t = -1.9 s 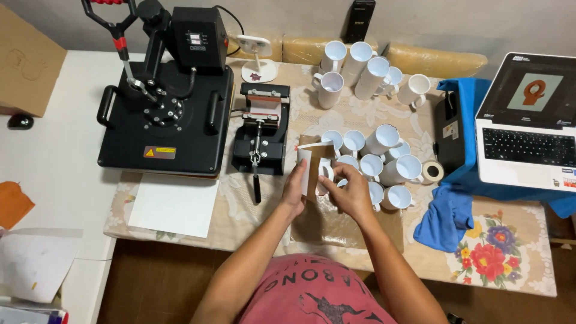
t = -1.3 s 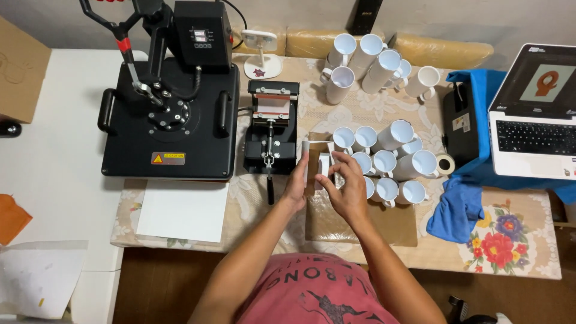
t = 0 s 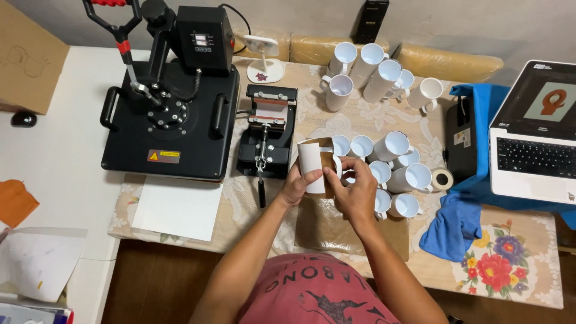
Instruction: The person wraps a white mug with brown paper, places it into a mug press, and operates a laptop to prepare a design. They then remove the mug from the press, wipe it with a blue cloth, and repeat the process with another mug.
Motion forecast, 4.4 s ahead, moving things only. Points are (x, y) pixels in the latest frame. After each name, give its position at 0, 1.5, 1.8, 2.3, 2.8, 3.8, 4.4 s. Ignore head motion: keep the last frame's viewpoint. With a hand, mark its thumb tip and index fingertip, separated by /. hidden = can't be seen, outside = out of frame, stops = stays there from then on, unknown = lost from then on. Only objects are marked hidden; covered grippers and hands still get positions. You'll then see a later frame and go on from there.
white mug: (317, 167) (313, 166) (315, 167) (326, 171) (330, 171) (319, 170) (318, 168)
brown wrapping paper: (327, 164) (312, 160) (313, 160) (318, 168) (319, 166) (320, 160) (319, 161)
left hand: (326, 171)/(322, 152) (313, 162)/(317, 156) (313, 161)/(322, 154) (319, 163)/(336, 152) (321, 159)/(333, 154) (327, 170)/(324, 151) (326, 171)/(322, 143)
right hand: (326, 168)/(343, 168) (319, 176)/(332, 165) (319, 186)/(329, 157) (321, 222)/(345, 138) (327, 197)/(342, 142) (328, 173)/(336, 172) (323, 180)/(336, 174)

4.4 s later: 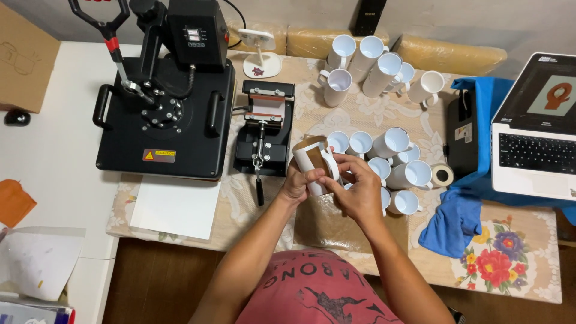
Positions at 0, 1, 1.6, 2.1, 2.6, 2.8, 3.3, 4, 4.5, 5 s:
white mug: (316, 167) (320, 162) (279, 153) (200, 133) (232, 126) (240, 132) (261, 141) (301, 125) (301, 114) (283, 108)
brown wrapping paper: (318, 159) (328, 162) (291, 158) (223, 147) (253, 138) (262, 143) (279, 149) (311, 128) (300, 114) (290, 108)
mug press clamp lever: (259, 186) (259, 186) (259, 186) (259, 186) (259, 186) (259, 186) (259, 186) (249, 181) (257, 177) (257, 177)
left hand: (324, 169)/(320, 141) (336, 174)/(327, 154) (300, 173)/(295, 143) (224, 165)/(221, 116) (224, 87)/(204, 61) (229, 80)/(211, 51) (229, 76)/(211, 48) (269, 192)/(259, 178) (273, 179)/(268, 179) (272, 181)/(267, 181)
right hand: (322, 179)/(335, 173) (327, 179)/(342, 167) (294, 170)/(307, 160) (221, 158)/(237, 150) (247, 145)/(264, 145) (253, 150)/(271, 150) (271, 156)/(289, 157) (312, 137)/(321, 128) (318, 126)/(316, 115) (309, 120)/(306, 113)

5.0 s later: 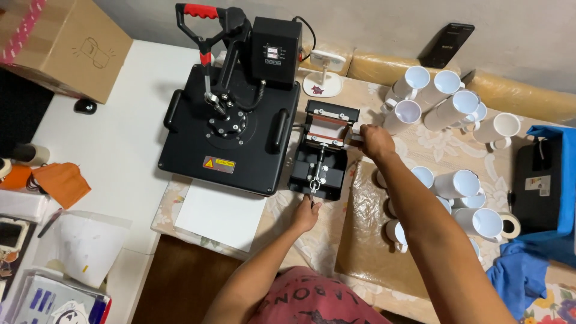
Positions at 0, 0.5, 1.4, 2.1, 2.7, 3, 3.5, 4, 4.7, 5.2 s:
white mug: (342, 131) (337, 130) (324, 126) (325, 125) (327, 119) (327, 121) (336, 129) stops
brown wrapping paper: (347, 131) (341, 130) (318, 125) (321, 123) (320, 117) (321, 120) (330, 123) (339, 127) stops
mug press clamp lever: (312, 200) (314, 200) (314, 199) (311, 180) (330, 134) (330, 135) (332, 126) (328, 143) stops
blue cloth: (519, 279) (519, 279) (519, 279) (519, 279) (519, 279) (519, 279) (519, 279) (519, 279) (515, 278) outside
left hand: (319, 203)/(313, 202) (322, 203)/(315, 202) (319, 203)/(316, 203) (325, 189)/(321, 177) (341, 126)/(336, 129) (338, 129)/(335, 133) (343, 142)/(348, 122) (401, 189)/(397, 179) (529, 233)/(527, 237) outside
right hand: (364, 146)/(362, 138) (359, 140)/(355, 132) (333, 125)/(333, 128) (332, 124)/(330, 123) (337, 119)/(337, 123) (336, 121)/(335, 125) (360, 162)/(366, 151) (441, 210)/(442, 208) (502, 282)/(532, 267) outside

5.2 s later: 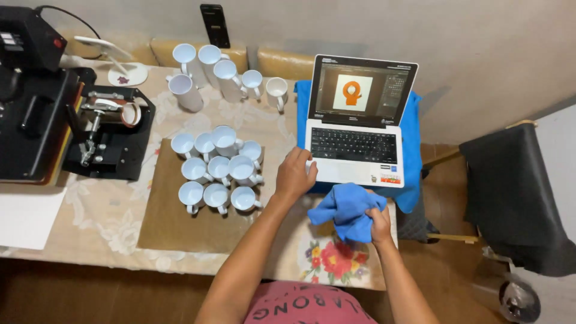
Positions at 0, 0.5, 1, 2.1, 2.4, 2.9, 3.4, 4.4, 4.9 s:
blue cloth: (348, 212) (361, 207) stops
left hand: (314, 164)/(310, 161) (345, 152)/(333, 140) (345, 156)/(333, 145) stops
right hand: (367, 208)/(363, 193) (366, 184)/(366, 184) (356, 184)/(361, 165) (354, 183)/(357, 169) (360, 172)/(383, 151) (376, 159)/(395, 142) (362, 171)/(381, 150) (343, 183)/(361, 160) (368, 152)/(383, 137)

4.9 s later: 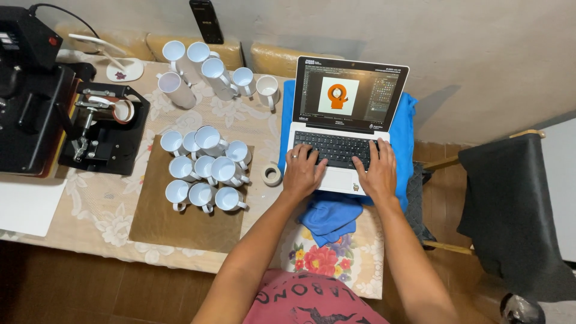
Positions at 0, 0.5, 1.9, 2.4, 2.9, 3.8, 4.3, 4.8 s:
left hand: (326, 160)/(317, 153) (324, 160)/(314, 151) (333, 171)/(319, 151) (332, 173)/(320, 149) (329, 170)/(317, 151) stops
right hand: (353, 157)/(371, 142) (351, 171)/(370, 154) (337, 185)/(349, 171) (338, 185)/(349, 171) (342, 178)/(354, 164) (349, 183)/(363, 171) (334, 192)/(336, 180) (335, 191)/(337, 180)

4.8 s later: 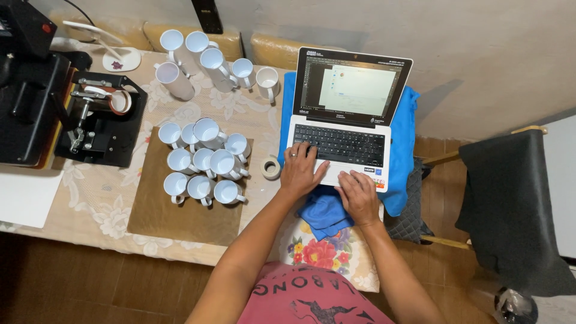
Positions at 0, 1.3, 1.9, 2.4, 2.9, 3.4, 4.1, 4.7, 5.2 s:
right hand: (335, 185)/(338, 174) (338, 185)/(335, 169) (336, 186)/(336, 167) (359, 162)/(376, 149) (357, 167)/(373, 154) (357, 167)/(373, 152) (352, 173)/(366, 160) (347, 171)/(361, 158) (336, 168)/(350, 152)

